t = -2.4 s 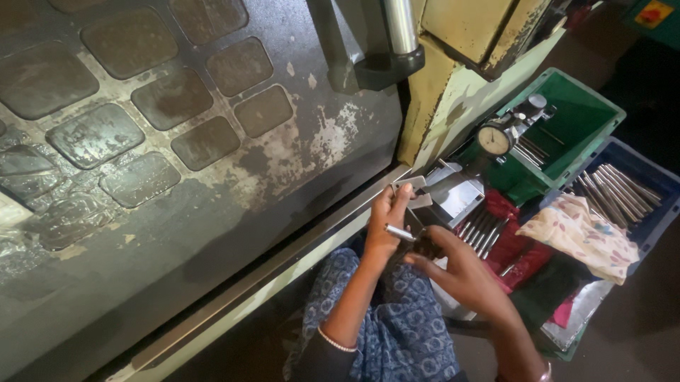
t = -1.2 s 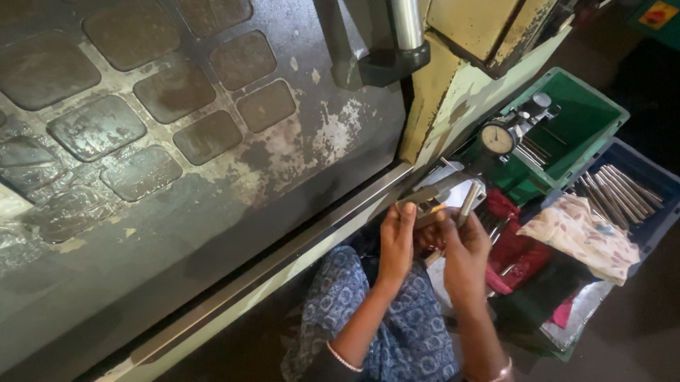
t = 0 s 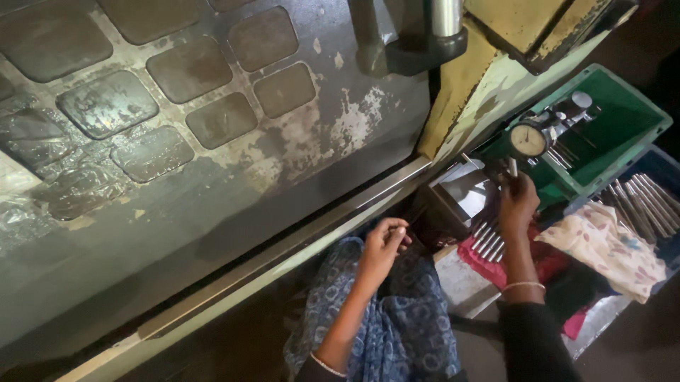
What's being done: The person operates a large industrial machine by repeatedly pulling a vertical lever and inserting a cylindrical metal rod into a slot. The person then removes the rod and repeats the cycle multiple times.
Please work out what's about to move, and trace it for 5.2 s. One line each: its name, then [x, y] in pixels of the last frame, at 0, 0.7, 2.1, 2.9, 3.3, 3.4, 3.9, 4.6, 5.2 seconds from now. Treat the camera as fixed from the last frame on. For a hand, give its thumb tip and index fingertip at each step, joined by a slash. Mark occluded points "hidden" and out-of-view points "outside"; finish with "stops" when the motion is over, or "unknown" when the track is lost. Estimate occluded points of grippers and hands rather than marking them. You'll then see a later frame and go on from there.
flat metal gauge: [410, 237] [480, 231] [471, 231] hidden hidden hidden hidden hidden hidden
shiny steel rod: [513, 173] [576, 139] hidden hidden hidden hidden hidden hidden hidden
shiny steel rod: hidden hidden [512, 228] [441, 279] [468, 172] [490, 165] [440, 46] stops
left hand: [402, 230]/[406, 227] [482, 225]/[486, 221] [472, 223]/[477, 222] [442, 261]/[446, 241] [386, 165]/[381, 135] [361, 120]/[357, 89] [321, 78]/[297, 32] [317, 77]/[296, 31] [308, 77]/[294, 33]
right hand: [504, 179]/[512, 173] [568, 141]/[577, 138] [498, 225]/[498, 231] [452, 236]/[435, 236] [484, 148]/[452, 146] [487, 102]/[461, 93] outside [434, 11]/outside [431, 20]/outside

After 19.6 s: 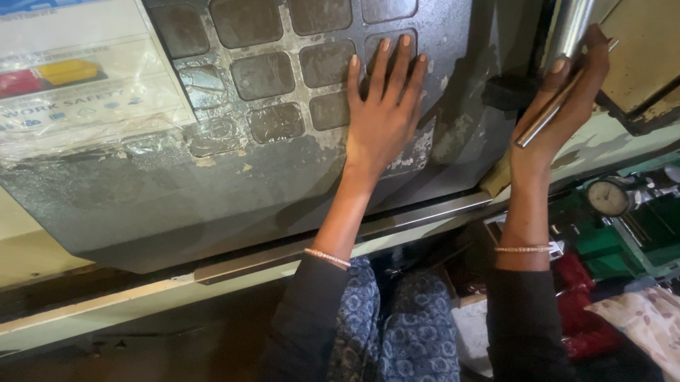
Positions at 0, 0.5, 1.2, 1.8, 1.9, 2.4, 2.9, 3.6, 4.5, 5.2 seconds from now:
grey sliding machine door with handle: [333, 110] [333, 110] [333, 110] [333, 110] [333, 110] [333, 110] [333, 110] [333, 110] [313, 110] [137, 145]
shiny steel rod: [566, 93] [567, 93] [567, 93] [569, 93] [569, 93] [564, 91] [564, 94] [566, 91] [546, 111] [447, 186]
left hand: [419, 94]/[422, 56] [419, 94]/[422, 56] [420, 94]/[423, 57] [420, 94]/[423, 57] [420, 94]/[423, 57] [418, 93]/[421, 58] [419, 94]/[422, 58] [418, 93]/[422, 55] [501, 69]/[485, 21] [388, 62]/[363, 29]
right hand: [561, 65]/[588, 36] [560, 65]/[588, 35] [560, 63]/[588, 34] [562, 65]/[588, 37] [562, 64]/[589, 37] [559, 61]/[587, 32] [560, 63]/[588, 36] [562, 61]/[591, 36] [560, 67]/[559, 55] [440, 154]/[435, 154]

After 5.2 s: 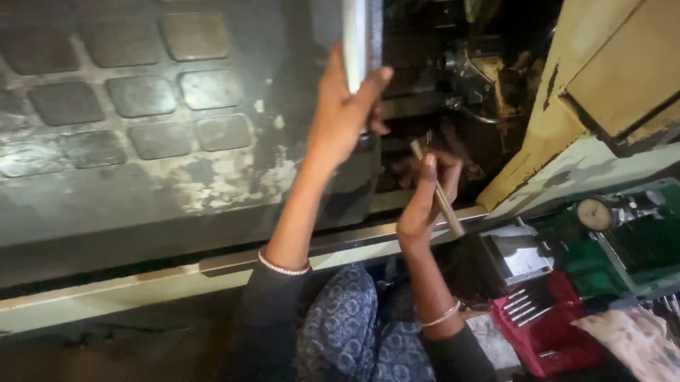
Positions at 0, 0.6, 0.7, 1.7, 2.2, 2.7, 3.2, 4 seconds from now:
grey sliding machine door with handle: [161, 139] outside outside outside stops
shiny steel rod: [438, 189] [341, 189] [328, 180] [273, 86] [292, 91] [277, 82] [265, 83] [248, 83]
machined steel rod: hidden [243, 81] [243, 81] [243, 81] [261, 81] [262, 98] [254, 99] [269, 101]
left hand: [385, 75]/[364, 48] [163, 102]/[128, 71] [137, 102]/[91, 68] [73, 32]/outside [72, 40]/outside [71, 39]/outside [77, 43]/outside [80, 38]/outside
right hand: [431, 159]/[428, 160] [314, 175]/[319, 182] [299, 170]/[304, 176] [283, 75]/[275, 78] [315, 71]/[299, 68] [295, 62]/[282, 72] [278, 65]/[270, 72] [270, 86]/[275, 82]

